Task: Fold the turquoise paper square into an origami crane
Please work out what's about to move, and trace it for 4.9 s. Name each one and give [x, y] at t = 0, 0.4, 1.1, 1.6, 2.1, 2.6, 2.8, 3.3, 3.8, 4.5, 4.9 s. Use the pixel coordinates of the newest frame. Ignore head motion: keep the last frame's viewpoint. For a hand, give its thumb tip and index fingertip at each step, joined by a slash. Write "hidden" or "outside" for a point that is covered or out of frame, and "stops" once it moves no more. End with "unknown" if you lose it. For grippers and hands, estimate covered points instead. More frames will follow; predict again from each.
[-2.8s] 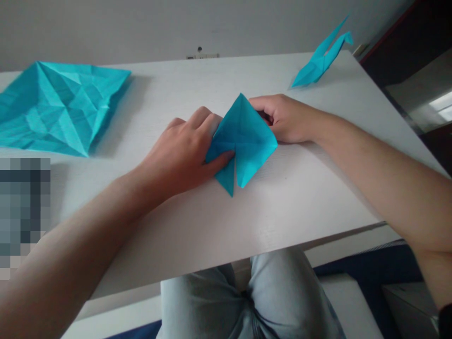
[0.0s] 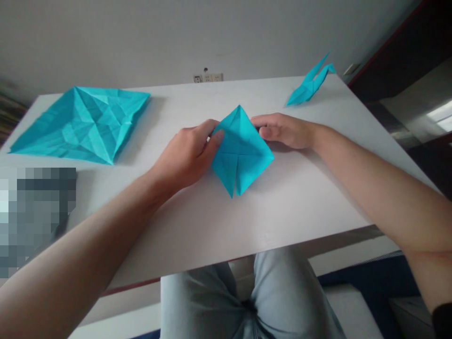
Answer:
partly folded turquoise paper: [240, 151] [240, 148] [242, 142] [241, 149] [241, 146] [245, 145] [242, 146] [246, 153] [249, 154] [251, 152] [251, 150]
left hand: [223, 135]/[222, 142] [226, 134]/[225, 143] [232, 137]/[225, 131] [226, 133]/[224, 133] [221, 140]/[214, 127] [230, 143]/[225, 128] [225, 141]/[222, 123] [225, 135]/[228, 138] [240, 153]/[236, 145] [243, 161]/[244, 114] [236, 148]/[246, 124]

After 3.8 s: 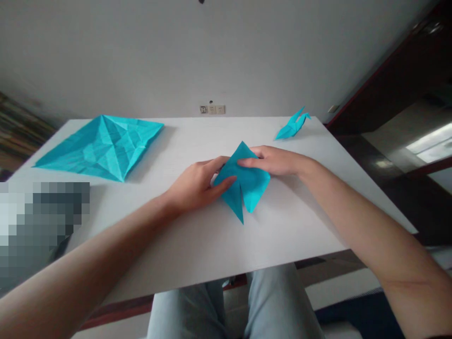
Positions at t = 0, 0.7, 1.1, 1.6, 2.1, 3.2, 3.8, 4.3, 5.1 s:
partly folded turquoise paper: [242, 179] [244, 177] [244, 176] [238, 172] [240, 171] [239, 173] [244, 172] [239, 159] [245, 164]
left hand: [234, 178]/[232, 171] [236, 184]/[239, 146] [231, 174]/[241, 154] [239, 187]/[232, 153] [231, 186]/[233, 154] [242, 193]/[233, 164] [241, 189]/[238, 171] [244, 170]/[239, 149] [239, 161]/[247, 158]
right hand: [231, 169]/[232, 171] [229, 166]/[235, 167] [234, 163]/[234, 163] [237, 161]/[232, 137] [242, 155]/[234, 140] [239, 164]/[230, 155] [245, 142]/[243, 138] [251, 134]/[246, 136] [248, 146]/[243, 150]

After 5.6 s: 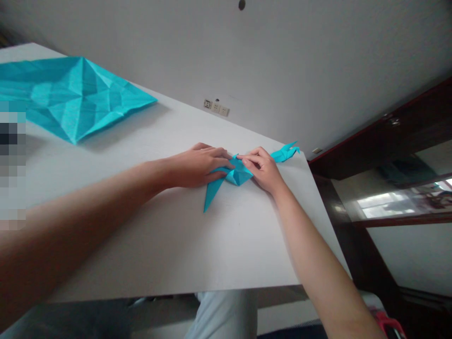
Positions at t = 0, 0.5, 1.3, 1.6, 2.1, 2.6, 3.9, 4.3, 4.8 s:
partly folded turquoise paper: [232, 174] [232, 181] [231, 177] [230, 180] [231, 175] [230, 178] [229, 184] [228, 186] [227, 189]
left hand: [227, 172]/[234, 170] [228, 184]/[230, 166] [229, 172]/[231, 160] [225, 170]/[238, 177] [242, 174]/[239, 170] [243, 176]/[241, 172] [224, 171]/[230, 163] [231, 179]/[230, 158] [232, 198]/[230, 157]
right hand: [239, 159]/[234, 158] [248, 150]/[240, 156] [239, 160]/[231, 159] [240, 156]/[237, 170] [244, 150]/[237, 169] [242, 152]/[236, 169] [233, 175]/[230, 154] [230, 178]/[232, 152] [230, 174]/[229, 161]

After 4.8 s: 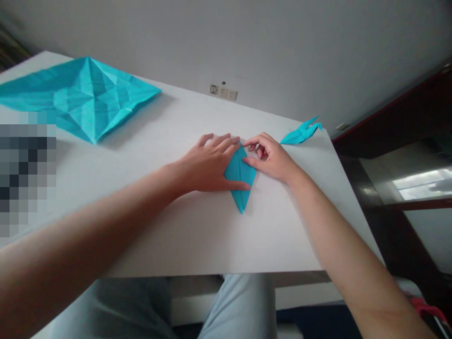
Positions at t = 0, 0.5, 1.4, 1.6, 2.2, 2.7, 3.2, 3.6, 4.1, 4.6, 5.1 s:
partly folded turquoise paper: [241, 176] [235, 169] [229, 161] [231, 162] [229, 166] [234, 166] [239, 167] [236, 170] [240, 167] [236, 163] [235, 161]
left hand: [246, 185]/[241, 143] [237, 166]/[241, 135] [225, 154]/[220, 148] [224, 147]/[224, 152] [233, 160]/[220, 150] [235, 154]/[229, 154] [237, 169]/[232, 169] [234, 181]/[235, 165] [231, 167]/[236, 161] [231, 165]/[227, 155] [233, 164]/[222, 148]
right hand: [243, 161]/[240, 148] [234, 183]/[234, 143] [239, 161]/[240, 147] [240, 164]/[236, 141] [230, 170]/[237, 151] [234, 164]/[236, 153] [246, 160]/[238, 158] [243, 159]/[243, 160] [241, 155]/[242, 158] [243, 145]/[249, 146] [242, 152]/[249, 154]

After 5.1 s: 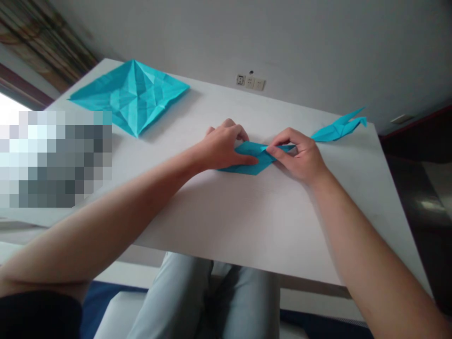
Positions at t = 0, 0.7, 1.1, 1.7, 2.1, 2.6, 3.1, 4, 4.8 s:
partly folded turquoise paper: [256, 157] [264, 134] [264, 150] [261, 154] [260, 152] [260, 157] [258, 159] [259, 155] [268, 140]
left hand: [253, 160]/[244, 144] [250, 135]/[252, 136] [243, 151]/[254, 151] [252, 154]/[253, 160] [249, 154]/[257, 140] [249, 148]/[257, 145] [253, 156]/[255, 155] [253, 154]/[248, 146] [269, 138]/[252, 122]
right hand: [263, 150]/[271, 151] [273, 154]/[288, 113] [274, 152]/[272, 151] [266, 159]/[269, 161] [264, 160]/[264, 151] [263, 160]/[263, 152] [260, 159]/[259, 157] [256, 159]/[266, 150] [268, 138]/[282, 131]

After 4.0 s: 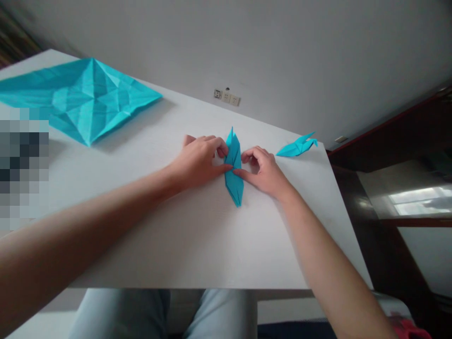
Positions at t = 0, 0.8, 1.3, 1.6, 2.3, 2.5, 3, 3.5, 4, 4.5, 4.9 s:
partly folded turquoise paper: [234, 168] [241, 155] [242, 149] [244, 148] [243, 155] [244, 155] [246, 153] [245, 151] [244, 151] [242, 148] [239, 149]
left hand: [228, 166]/[223, 158] [241, 153]/[226, 138] [244, 155]/[229, 144] [244, 155]/[229, 147] [242, 157]/[233, 158] [255, 154]/[238, 160] [254, 163]/[236, 156] [254, 163]/[237, 156] [251, 154]/[240, 153] [249, 150]/[228, 136] [244, 144]/[229, 148]
right hand: [231, 172]/[240, 163] [240, 154]/[253, 147] [239, 154]/[256, 138] [238, 156]/[261, 132] [237, 171]/[256, 132] [237, 165]/[253, 133] [235, 172]/[260, 130] [226, 177]/[252, 133] [240, 164]/[261, 127] [242, 155]/[250, 147] [237, 156]/[247, 152]

